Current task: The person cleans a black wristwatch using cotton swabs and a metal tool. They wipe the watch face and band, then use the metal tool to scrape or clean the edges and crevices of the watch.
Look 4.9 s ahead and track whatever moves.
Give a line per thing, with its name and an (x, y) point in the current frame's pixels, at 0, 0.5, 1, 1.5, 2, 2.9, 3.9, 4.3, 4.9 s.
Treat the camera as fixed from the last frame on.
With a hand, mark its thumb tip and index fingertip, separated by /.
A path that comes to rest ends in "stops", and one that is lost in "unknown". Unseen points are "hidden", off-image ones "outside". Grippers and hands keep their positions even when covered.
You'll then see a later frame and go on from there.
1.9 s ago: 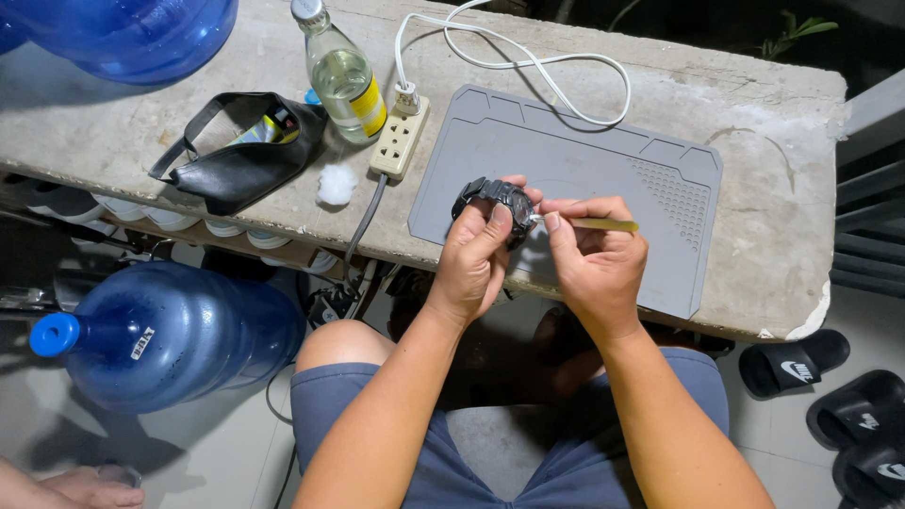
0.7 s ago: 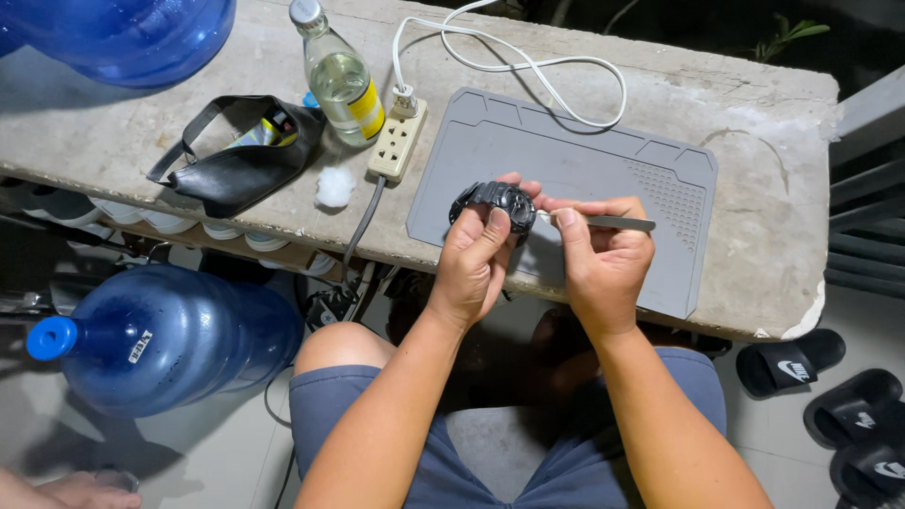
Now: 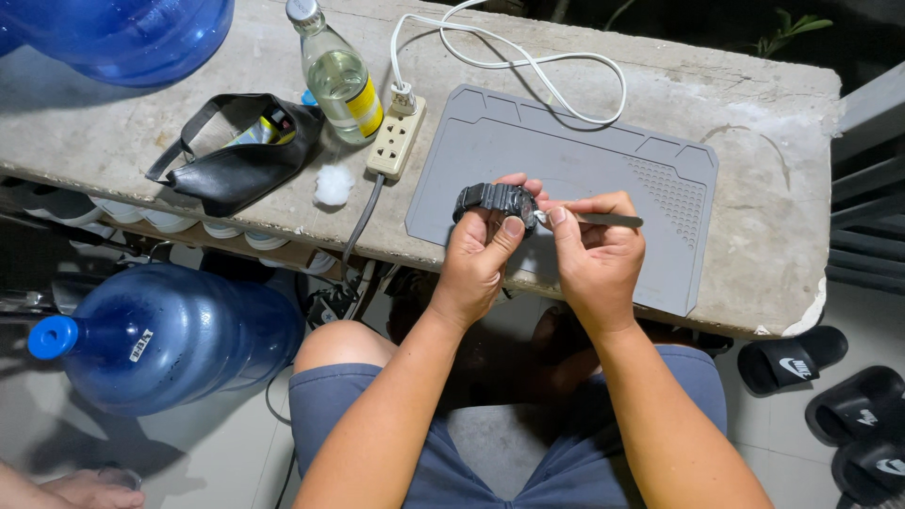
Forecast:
black wristwatch: (499, 202) (497, 201) (500, 201) (502, 201) (502, 198) (479, 189) (476, 194) (480, 198) (485, 204)
metal tweezers: (595, 219) (590, 221) (592, 219) (596, 216) (597, 211) (614, 209) (605, 213) stops
left hand: (518, 216)/(519, 179) (514, 215)/(515, 180) (518, 219)/(519, 180) (516, 220)/(520, 181) (504, 213)/(516, 175) (437, 182)/(487, 157) (483, 198)/(482, 174) (483, 190)/(495, 175) (485, 179)/(505, 184)
right hand: (561, 205)/(571, 210) (555, 211)/(566, 216) (556, 210)/(567, 214) (555, 214)/(569, 216) (558, 206)/(572, 205) (578, 204)/(595, 202) (571, 206)/(585, 207) stops

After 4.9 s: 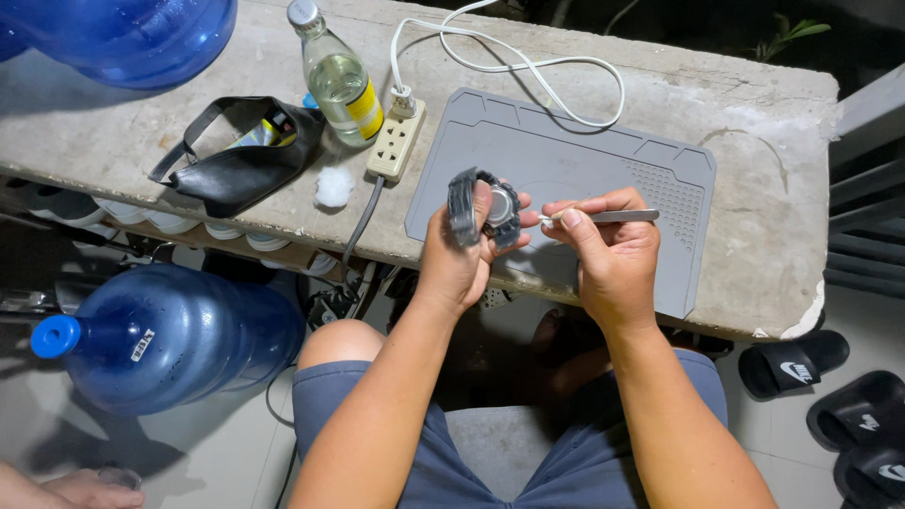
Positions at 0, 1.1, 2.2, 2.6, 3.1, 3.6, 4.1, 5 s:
black wristwatch: (485, 206) (502, 216) (509, 217) (496, 210) stops
metal tweezers: (605, 216) (608, 219) (620, 207) (615, 208) (609, 216) (609, 220) (586, 243) (568, 254)
small cotton swab piece: (544, 221) (549, 229) (564, 209) (557, 212) (547, 215) (546, 217) (525, 232) (499, 233)
left hand: (484, 181)/(505, 187) (514, 203)/(514, 173) (490, 216)/(517, 156) (487, 227)/(488, 149) (487, 206)/(488, 171) (477, 198)/(477, 181) (517, 227)/(523, 219) (496, 229)/(496, 225)
right hand: (570, 207)/(586, 210) (568, 211)/(588, 217) (592, 201)/(603, 199) (586, 201)/(599, 200) (577, 207)/(592, 207) (572, 210)/(589, 213) (535, 247)/(557, 241) (526, 259)/(549, 242)

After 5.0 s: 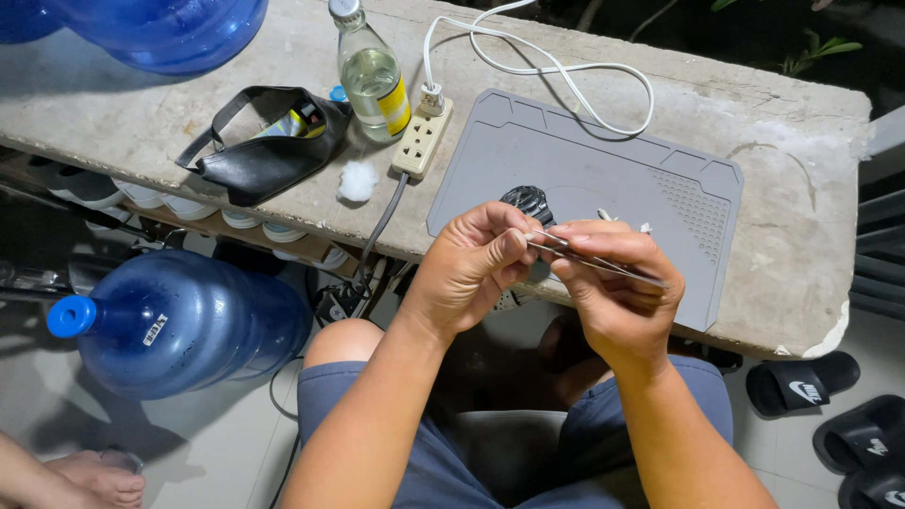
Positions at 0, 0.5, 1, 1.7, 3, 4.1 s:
black wristwatch: (527, 205) (527, 205) (527, 205) (534, 225) stops
metal tweezers: (598, 262) (596, 268) (624, 246) (607, 234) stops
small cotton swab piece: (527, 236) (529, 244) (555, 232) (548, 223) (551, 232) (548, 230)
left hand: (524, 232)/(524, 229) (526, 241)/(519, 237) (504, 213)/(507, 190) (531, 231)/(557, 189) (550, 211)/(532, 211) (538, 205)/(526, 207)
right hand: (555, 264)/(579, 248) (544, 269)/(564, 257) (578, 246)/(597, 240) (576, 226)/(582, 223) (571, 234)/(577, 237) (560, 233)/(565, 234)

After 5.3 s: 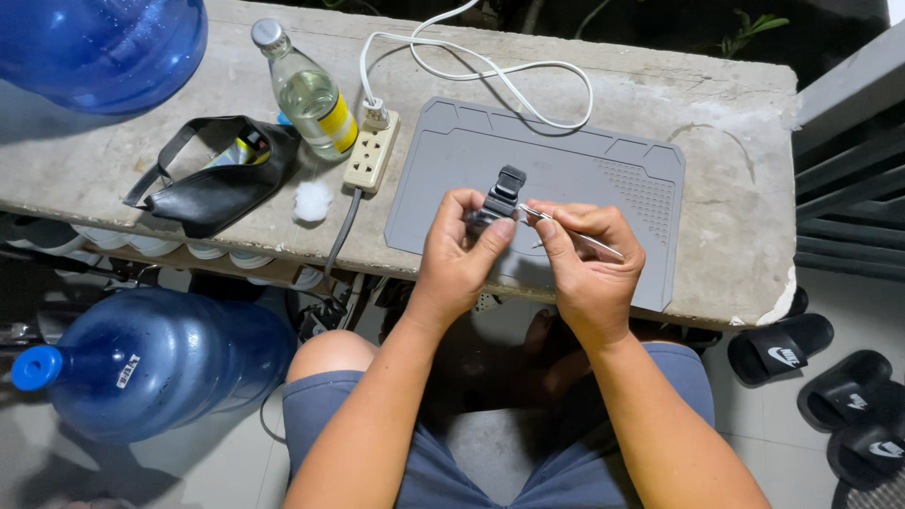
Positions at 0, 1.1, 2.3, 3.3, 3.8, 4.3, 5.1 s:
black wristwatch: (499, 201) (500, 212) (497, 208) (480, 209) (478, 213) (475, 201) (461, 204)
metal tweezers: (573, 233) (565, 230) (567, 239) (594, 225) (580, 231) (576, 226) (556, 231)
small cotton swab piece: (520, 206) (523, 206) (523, 224) (535, 209) (521, 219) (520, 217) (493, 228)
left hand: (505, 226)/(490, 213) (532, 229)/(529, 210) (524, 230)/(519, 208) (502, 242)/(489, 216) (496, 246)/(488, 216) (505, 247)/(486, 194) (490, 225)/(491, 220)
right hand: (545, 222)/(561, 223) (527, 214)/(542, 221) (523, 227)/(537, 228) (559, 211)/(576, 217) (542, 220)/(560, 222) (538, 217)/(553, 219) (517, 227)/(538, 227)

